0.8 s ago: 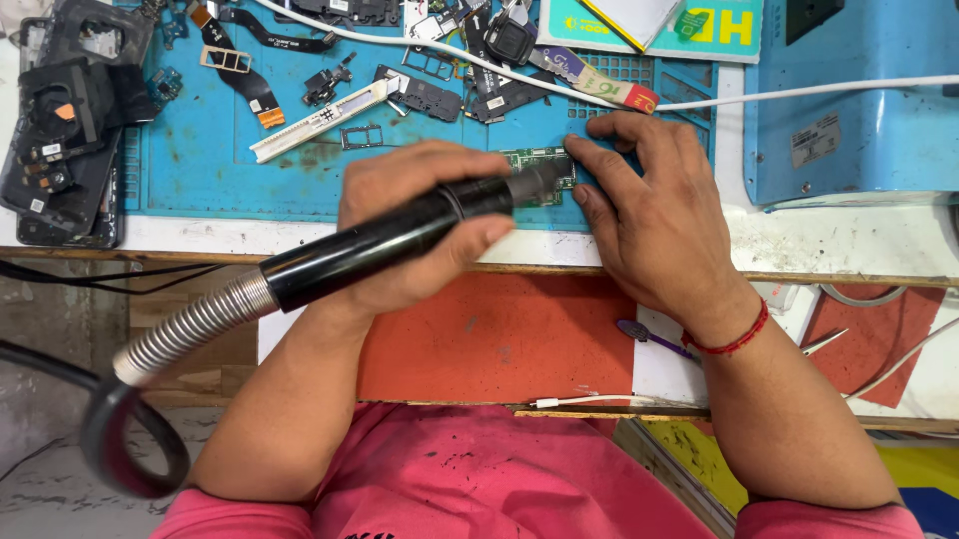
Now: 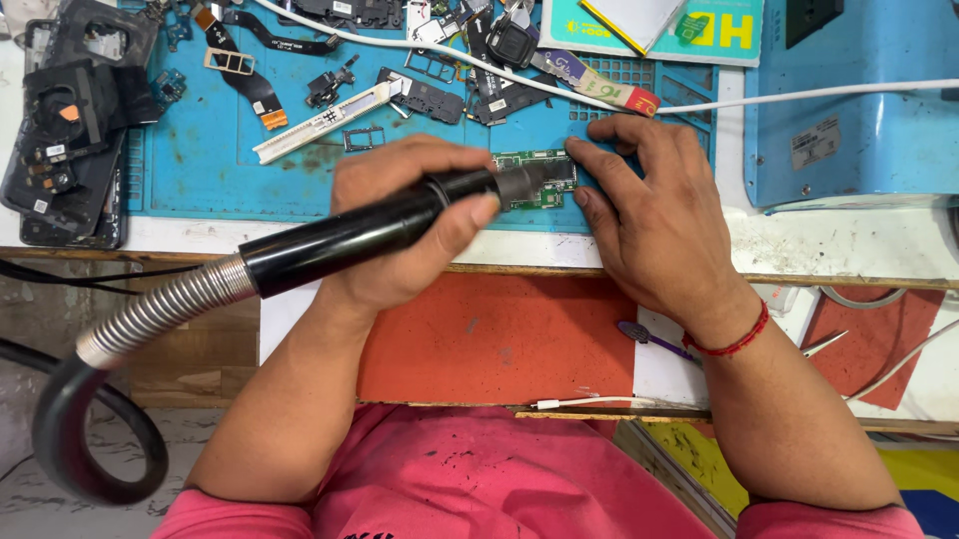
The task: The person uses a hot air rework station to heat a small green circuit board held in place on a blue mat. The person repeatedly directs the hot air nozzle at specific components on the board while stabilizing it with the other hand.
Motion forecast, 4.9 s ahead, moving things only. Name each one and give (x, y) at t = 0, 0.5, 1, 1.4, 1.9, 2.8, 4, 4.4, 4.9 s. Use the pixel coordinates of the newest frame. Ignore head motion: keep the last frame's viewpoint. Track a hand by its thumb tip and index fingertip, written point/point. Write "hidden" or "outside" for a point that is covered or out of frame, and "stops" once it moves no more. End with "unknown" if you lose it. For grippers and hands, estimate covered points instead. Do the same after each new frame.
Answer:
black hot air gun with hose: (357, 235) (357, 236) (353, 232) (342, 225) (353, 232) (358, 232) (381, 246) (372, 244) (361, 235)
left hand: (491, 204)/(479, 157) (489, 207)/(482, 163) (482, 198)/(477, 162) (481, 194)/(471, 151) (492, 210)/(483, 159) (493, 201)/(482, 152) (511, 220)/(496, 163) (503, 215)/(488, 166) (500, 219)/(489, 168)

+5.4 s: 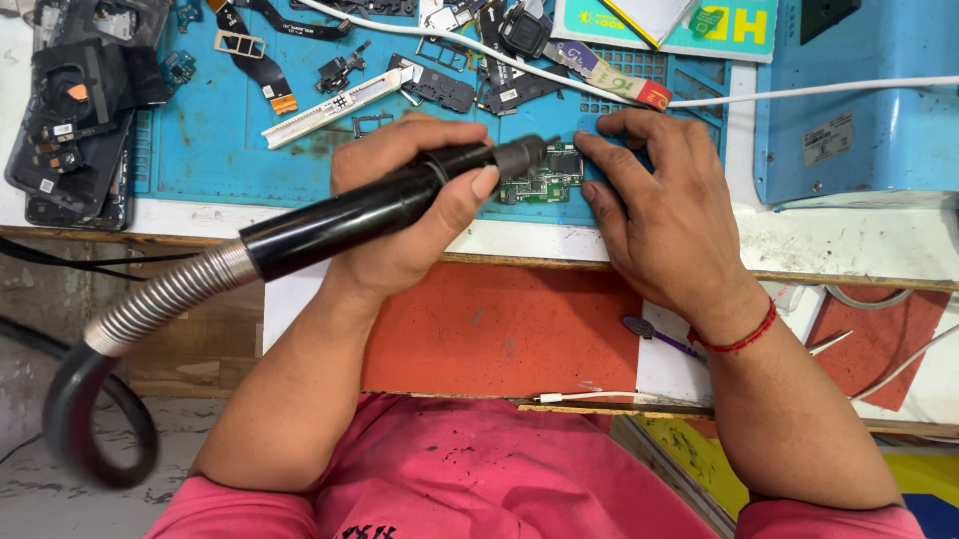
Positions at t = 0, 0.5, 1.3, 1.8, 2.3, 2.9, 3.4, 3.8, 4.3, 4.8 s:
black hot air gun with hose: (355, 214) (355, 216) (362, 226) (360, 215) (352, 217) (363, 223) (361, 220) (371, 228) (364, 222) (351, 217)
left hand: (497, 189)/(487, 141) (498, 190)/(486, 149) (500, 205)/(491, 158) (500, 197)/(488, 154) (499, 197)/(489, 157) (500, 195)/(491, 150) (497, 196)/(488, 154) (508, 207)/(499, 159) (495, 186)/(482, 141) (493, 187)/(480, 141)

